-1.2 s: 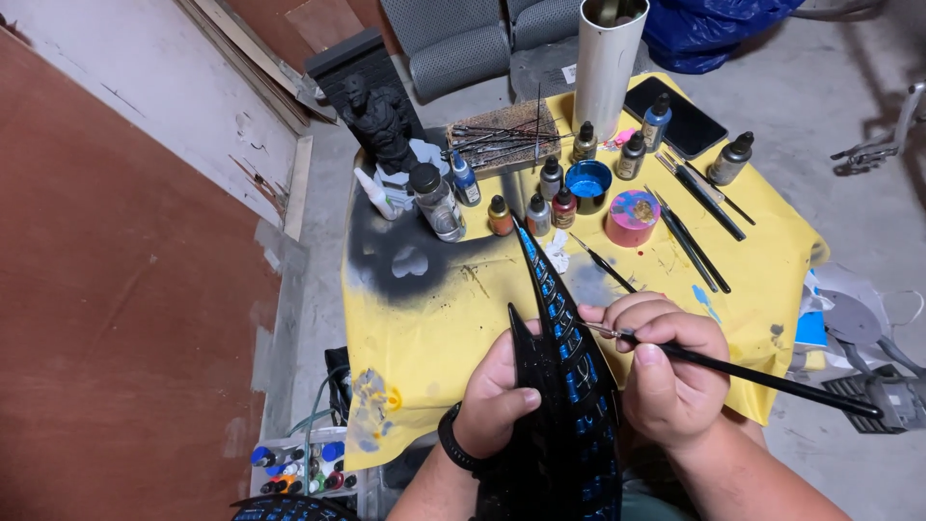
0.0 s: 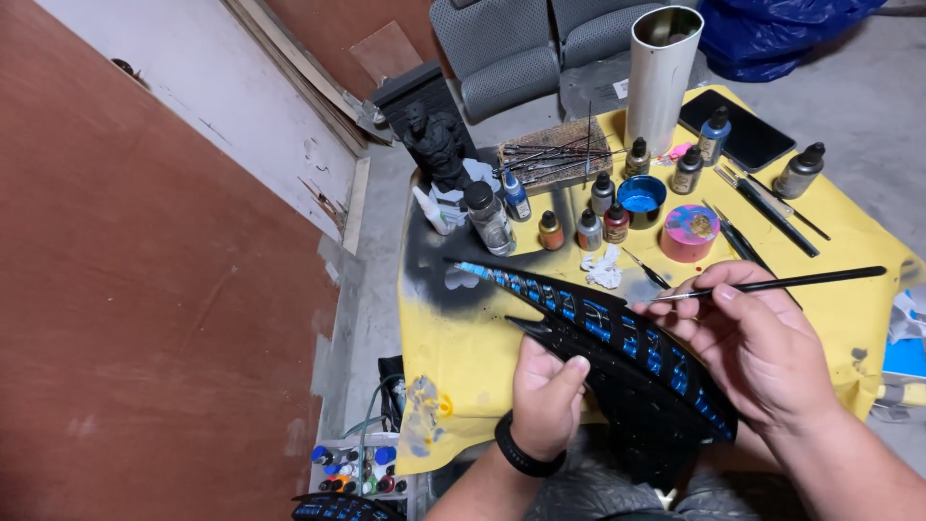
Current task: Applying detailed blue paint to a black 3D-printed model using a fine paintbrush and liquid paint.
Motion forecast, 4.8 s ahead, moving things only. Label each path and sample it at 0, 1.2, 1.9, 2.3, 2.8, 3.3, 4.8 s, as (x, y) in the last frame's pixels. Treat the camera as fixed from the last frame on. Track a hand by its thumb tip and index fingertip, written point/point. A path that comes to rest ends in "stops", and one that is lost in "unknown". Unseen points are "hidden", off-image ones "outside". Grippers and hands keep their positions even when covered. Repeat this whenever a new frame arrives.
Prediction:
black and blue wing-shaped model piece: (619, 347) (614, 353) (609, 357) (606, 363) (611, 361) stops
fine black paintbrush: (767, 285) (623, 476) (613, 481) stops
left hand: (584, 358)/(563, 310) (554, 405)/(599, 385) (553, 410)/(596, 391) (550, 410)/(598, 392) (560, 416)/(604, 392) (564, 418)/(606, 392) (562, 410)/(602, 394)
right hand: (717, 290)/(703, 285) (577, 452)/(594, 435) (567, 456)/(581, 442) (565, 463)/(579, 445) (564, 458)/(578, 444) stops

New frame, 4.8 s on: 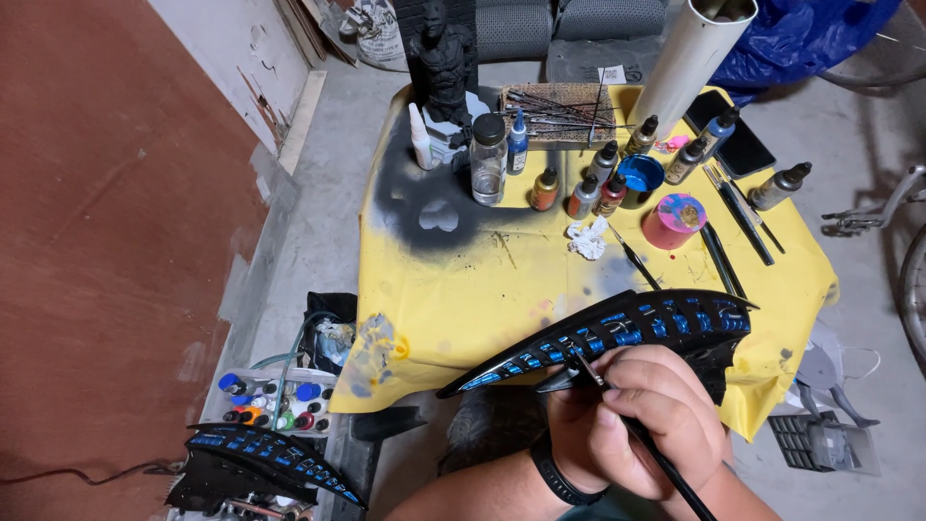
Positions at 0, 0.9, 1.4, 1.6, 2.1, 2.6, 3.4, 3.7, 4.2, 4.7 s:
black and blue wing-shaped model piece: (616, 327) (624, 328) (631, 340) (638, 349) (639, 350) (641, 342) (636, 341) (637, 342) (641, 335) (640, 321)
fine black paintbrush: (648, 443) (656, 444) (682, 450) (668, 455) (670, 452) (668, 442) (660, 437) (662, 438) (669, 430) (687, 428)
left hand: (554, 370)/(594, 360) (568, 367)/(599, 363) (562, 375)/(596, 365) (567, 377)/(600, 364) (586, 376)/(612, 363) (599, 374)/(619, 369) (590, 365)/(615, 342) (601, 376)/(614, 363) (596, 366)/(604, 364) (615, 364)/(609, 371)
right hand: (603, 415)/(614, 400) (609, 411)/(618, 400) (629, 425)/(639, 408) (626, 433)/(636, 419) (621, 425)/(631, 412) (617, 408)/(628, 398) (611, 405)/(621, 396) (614, 405)/(621, 396) (620, 396)/(630, 388) (620, 380)/(623, 370)

